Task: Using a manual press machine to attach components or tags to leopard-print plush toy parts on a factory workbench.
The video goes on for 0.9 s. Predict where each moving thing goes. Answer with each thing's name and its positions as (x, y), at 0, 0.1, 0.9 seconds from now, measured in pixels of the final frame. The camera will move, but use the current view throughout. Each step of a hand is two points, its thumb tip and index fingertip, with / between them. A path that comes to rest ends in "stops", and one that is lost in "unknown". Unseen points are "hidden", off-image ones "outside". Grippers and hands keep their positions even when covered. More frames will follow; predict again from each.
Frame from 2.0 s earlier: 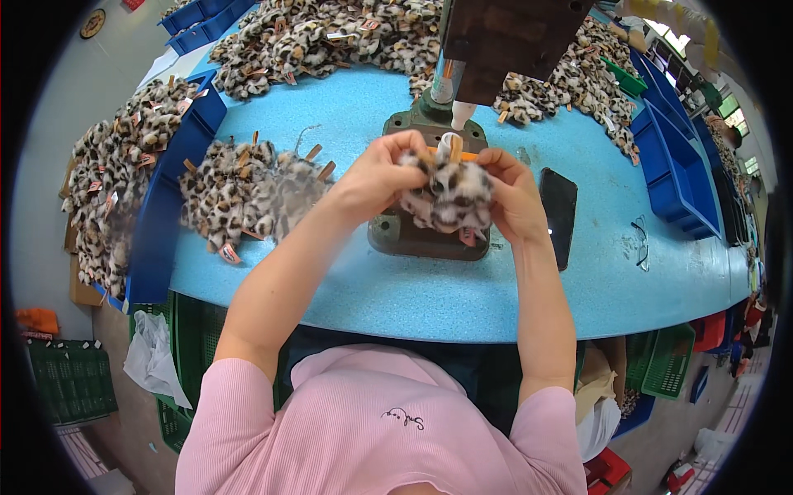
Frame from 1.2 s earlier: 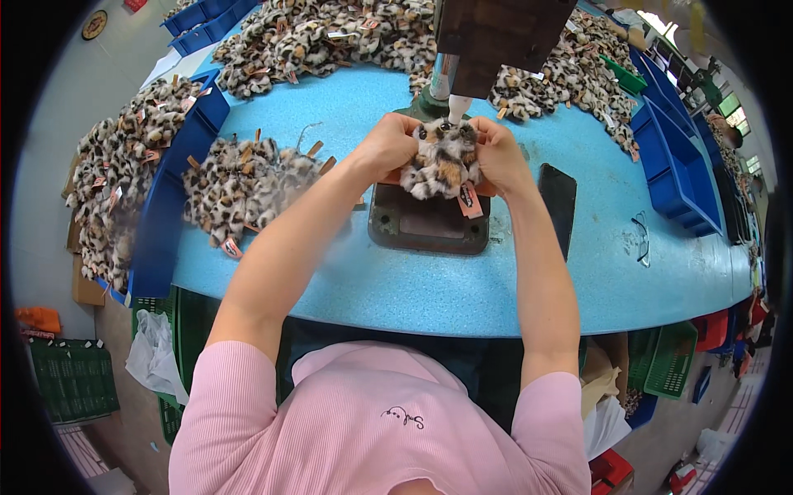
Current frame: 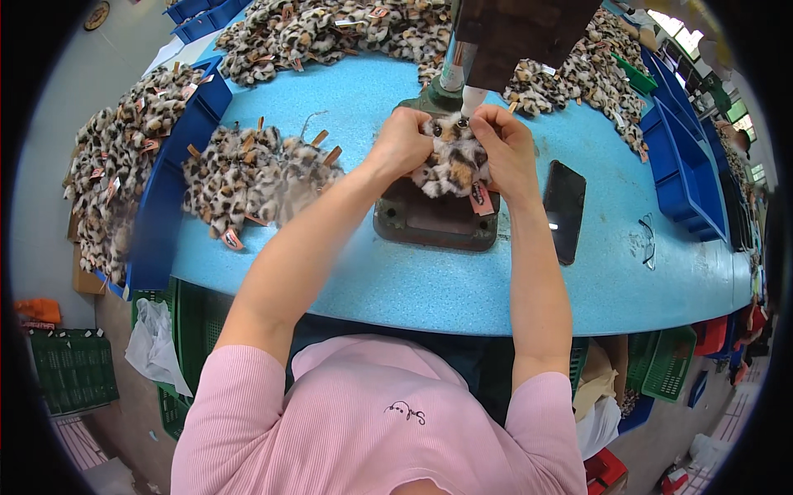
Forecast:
left hand: (434, 142)/(438, 138) (432, 141)/(436, 136) (448, 137)/(455, 138)
right hand: (474, 121)/(474, 123) (471, 119)/(473, 122) (724, 177)/(727, 171)

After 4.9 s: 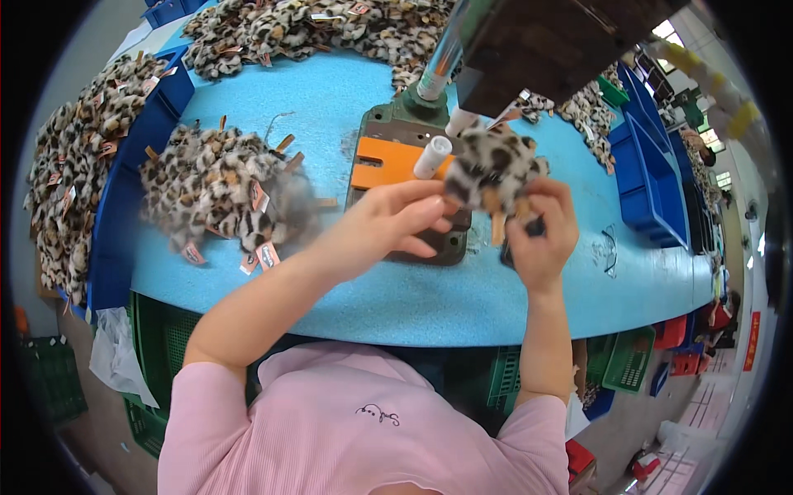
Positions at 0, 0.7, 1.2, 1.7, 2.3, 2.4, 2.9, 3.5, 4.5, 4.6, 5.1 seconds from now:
leopard-print plush toy part: (493, 171) (421, 210) (416, 265) (419, 255) (429, 175) (431, 175) (429, 177) (432, 186) (433, 183) (447, 185) (449, 211)
press lever wrapped in white padding and yellow tape: (715, 85) (715, 85) (715, 85) (715, 85) (715, 85) (715, 85) (715, 85) (715, 85) (632, 201) (666, 249) (731, 106)
left hand: (430, 200)/(446, 188) (420, 255)/(424, 234) (420, 275)/(408, 247) (406, 239)/(409, 220) (414, 129)/(405, 135) (414, 135)/(407, 141) (433, 134)/(432, 126) (452, 160)/(444, 144) (451, 163)/(437, 145) (462, 176)/(450, 151) (418, 151)/(433, 153)
right hand: (514, 208)/(529, 199) (428, 281)/(440, 263) (437, 235)/(425, 229) (441, 243)/(449, 234) (448, 149)/(449, 150) (446, 153)/(448, 155) (445, 159)/(448, 161) (457, 139)/(454, 136) (622, 374)/(596, 342) (666, 426)/(648, 383) (454, 218)/(443, 204)

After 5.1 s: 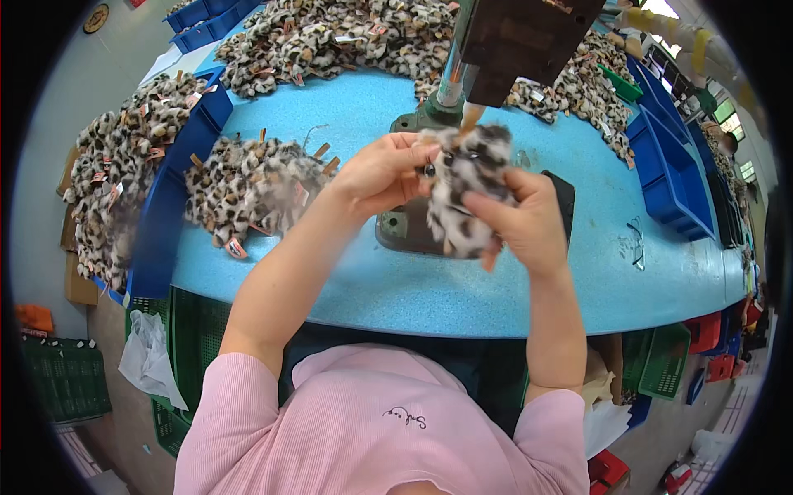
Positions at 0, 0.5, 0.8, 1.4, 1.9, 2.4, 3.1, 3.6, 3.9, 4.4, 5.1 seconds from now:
leopard-print plush toy part: (468, 192) (460, 179) (453, 168) (455, 169) (452, 172) (456, 170) (458, 170) (446, 163) (468, 161) (459, 167) (465, 170)
press lever wrapped in white padding and yellow tape: (691, 37) (691, 37) (691, 37) (691, 37) (691, 37) (691, 37) (691, 37) (633, 163) (708, 53) stops
left hand: (436, 140)/(450, 143) (448, 157)/(434, 150) (436, 137)/(440, 124) (443, 145)/(442, 142) (437, 155)/(438, 154) (435, 154)/(437, 147) (445, 149)/(442, 149) (426, 149)/(421, 152) (444, 135)/(449, 136) (444, 142)/(442, 141) (441, 149)/(440, 149)
right hand: (471, 194)/(463, 186) (487, 159)/(488, 158) (476, 142)/(476, 140) (474, 155)/(471, 148) (483, 156)/(482, 153) (472, 127)/(473, 134) (478, 161)/(479, 153) (660, 367)/(636, 323) (582, 145)/(556, 133) (495, 129)/(492, 126) (473, 126)/(466, 131)

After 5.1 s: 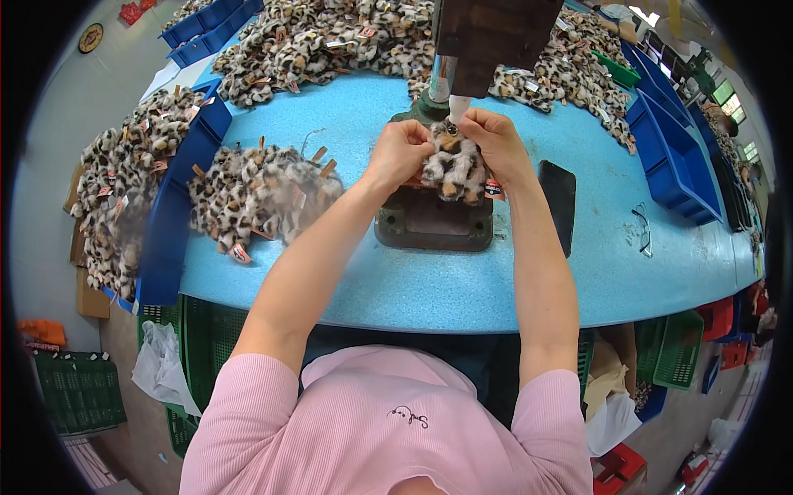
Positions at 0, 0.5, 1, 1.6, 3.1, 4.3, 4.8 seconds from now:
leopard-print plush toy part: (455, 165) (450, 160) (467, 155) (286, 206) (297, 185) stops
leopard-print plush toy part: hidden hidden hidden hidden (445, 162) (446, 165) (480, 164)
press lever wrapped in white padding and yellow tape: (688, 16) (688, 16) (688, 16) (688, 16) (688, 16) (688, 16) (714, 92)
left hand: (430, 146)/(429, 146) (426, 145)/(421, 146) (438, 142)/(428, 142) (281, 195)/(281, 177) (422, 129)/(406, 134) (458, 160)/(449, 140) (467, 161)/(459, 139)
right hand: (458, 120)/(452, 125) (676, 97)/(674, 79) (592, 148)/(574, 131) (501, 89)/(507, 82) (464, 132)/(463, 133) (461, 126)/(457, 130) (736, 170)/(728, 160)

